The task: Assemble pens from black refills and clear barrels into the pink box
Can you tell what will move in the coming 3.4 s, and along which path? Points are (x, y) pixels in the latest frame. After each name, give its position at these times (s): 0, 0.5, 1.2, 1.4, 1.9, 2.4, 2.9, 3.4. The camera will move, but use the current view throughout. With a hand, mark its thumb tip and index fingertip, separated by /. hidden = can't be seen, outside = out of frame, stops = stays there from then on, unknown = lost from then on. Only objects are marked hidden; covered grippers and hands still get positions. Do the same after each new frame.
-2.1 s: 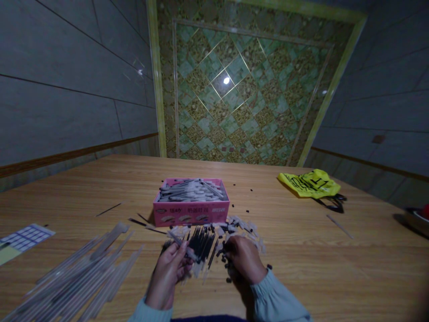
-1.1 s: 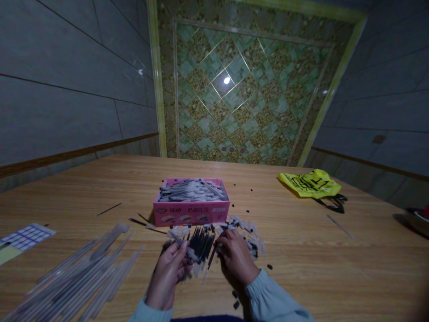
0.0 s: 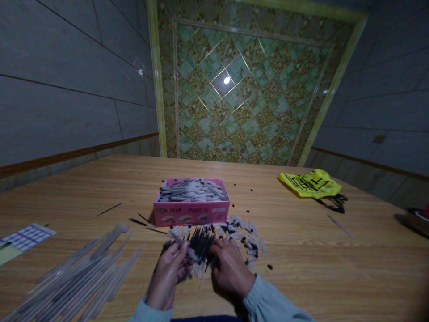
clear pen barrel: (183, 245) (189, 250) (206, 254) (206, 256) (204, 256) (204, 259) (205, 255) (218, 209)
translucent pen cap: hidden hidden (229, 230) (224, 238) (218, 242) (216, 251) (217, 249) (233, 214)
left hand: (192, 243)/(191, 247) (195, 245)/(196, 244) (207, 259)/(207, 252) (207, 259)/(209, 254) (204, 255)/(206, 267) (203, 257)/(204, 271) (200, 257)/(204, 256) (185, 243)/(181, 228)
right hand: (218, 266)/(213, 260) (218, 260)/(215, 254) (228, 232)/(224, 231) (226, 234)/(223, 235) (221, 242)/(216, 236) (220, 243)/(222, 255) (219, 239)/(225, 253) (234, 212)/(234, 214)

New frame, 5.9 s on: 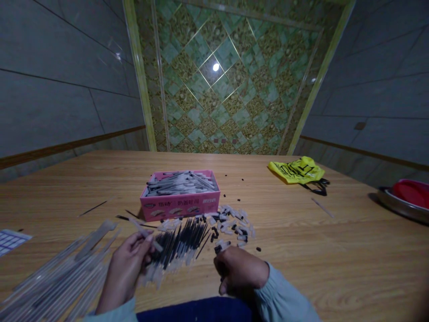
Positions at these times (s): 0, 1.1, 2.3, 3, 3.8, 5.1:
clear pen barrel: (147, 237) (180, 226) (177, 225) (173, 224) (171, 229) (177, 229)
black pen refill: hidden hidden hidden (193, 241) (203, 238) hidden
left hand: (158, 234)/(157, 233) (186, 228)/(185, 226) (185, 227)/(182, 222) (180, 224)/(179, 224) (173, 228)/(171, 225) (179, 229)/(179, 226)
right hand: (222, 290)/(224, 281) (211, 257)/(210, 252) (209, 255)/(211, 251) (198, 252)/(196, 254) (208, 241)/(206, 239) (210, 243)/(207, 243)

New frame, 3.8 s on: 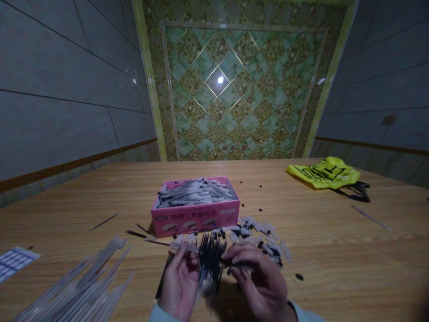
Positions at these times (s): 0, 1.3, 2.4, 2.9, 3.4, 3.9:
clear pen barrel: (186, 248) (193, 248) (196, 253) (196, 257) (197, 254) (197, 253)
left hand: (188, 247)/(186, 243) (195, 248)/(195, 244) (208, 249)/(204, 249) (213, 254)/(209, 251) (212, 252)/(208, 251) (209, 250)/(206, 250)
right hand: (237, 268)/(234, 266) (234, 266)/(230, 267) (227, 255)/(224, 251) (227, 248)/(228, 266) (226, 250)/(230, 269) (225, 253)/(229, 268)

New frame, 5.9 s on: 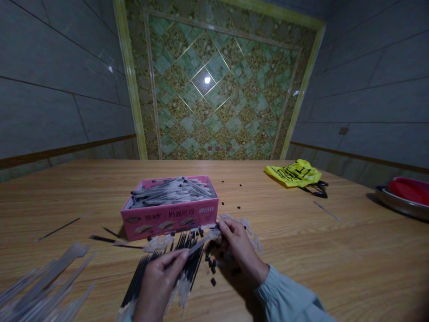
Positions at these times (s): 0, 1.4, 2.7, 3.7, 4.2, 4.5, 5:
clear pen barrel: (188, 253) (191, 256) (199, 185) hidden hidden hidden hidden
translucent pen cap: (214, 226) (207, 244) hidden hidden hidden hidden hidden
clear pen barrel: hidden hidden hidden hidden hidden (124, 244) (154, 249)
left hand: (188, 253)/(189, 249) (189, 254)/(191, 266) (172, 246)/(175, 236) (84, 296)/(97, 287) (123, 261)/(128, 257) (125, 246)/(131, 243) (149, 240)/(149, 230)
right hand: (219, 220)/(221, 235) (210, 240)/(204, 243) (211, 183)/(213, 180) (189, 321)/(185, 321) (191, 316)/(185, 318) (198, 300)/(191, 306) (216, 264)/(215, 265)

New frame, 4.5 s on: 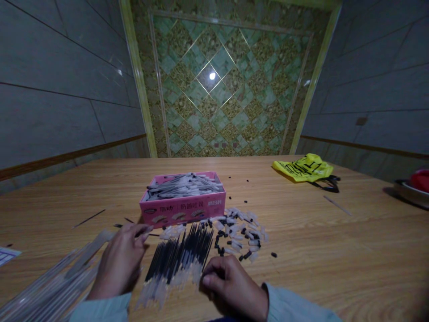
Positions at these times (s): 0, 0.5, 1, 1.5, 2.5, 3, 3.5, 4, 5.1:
clear pen barrel: (143, 231) (169, 235) (171, 234) (178, 234) (188, 242) (176, 231) (177, 234) (186, 240) (193, 247)
black pen refill: hidden hidden (203, 259) (217, 254) (213, 247) hidden hidden hidden hidden
left hand: (145, 232)/(149, 230) (165, 228)/(164, 219) (170, 232)/(171, 227) (180, 236)/(180, 228) (194, 243)/(195, 239) (174, 236)/(176, 228) (178, 236)/(179, 229) (188, 241)/(190, 237) (205, 247)/(197, 245)
right hand: (209, 279)/(203, 284) (224, 251)/(223, 251) (203, 279)/(200, 280) (228, 254)/(225, 247) (231, 255)/(225, 253) (232, 248)/(228, 249) (231, 255)/(227, 255) (219, 256)/(217, 244) (219, 258)/(219, 254)

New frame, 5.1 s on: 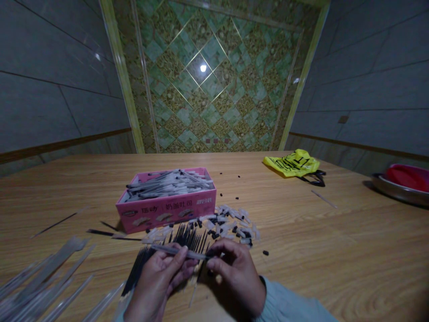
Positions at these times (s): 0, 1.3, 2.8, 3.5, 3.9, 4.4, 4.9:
clear pen barrel: (178, 252) (179, 253) (178, 235) (190, 253) (196, 257) (194, 260) (194, 262)
small black pen tip: (208, 258) (208, 257) (190, 213) (209, 234) hidden hidden hidden
translucent pen cap: hidden hidden hidden (217, 220) (218, 238) (214, 245) (213, 251)
left hand: (193, 251)/(184, 249) (196, 249)/(185, 251) (178, 240)/(182, 241) (195, 255)/(195, 249) (198, 261)/(201, 257) (198, 256)/(197, 277) (196, 260)/(191, 287)
right hand: (208, 262)/(209, 258) (208, 255)/(213, 270) (228, 243)/(227, 241) (224, 230)/(221, 223) (222, 235)/(222, 233) (218, 245)/(214, 237) (217, 252)/(211, 254)

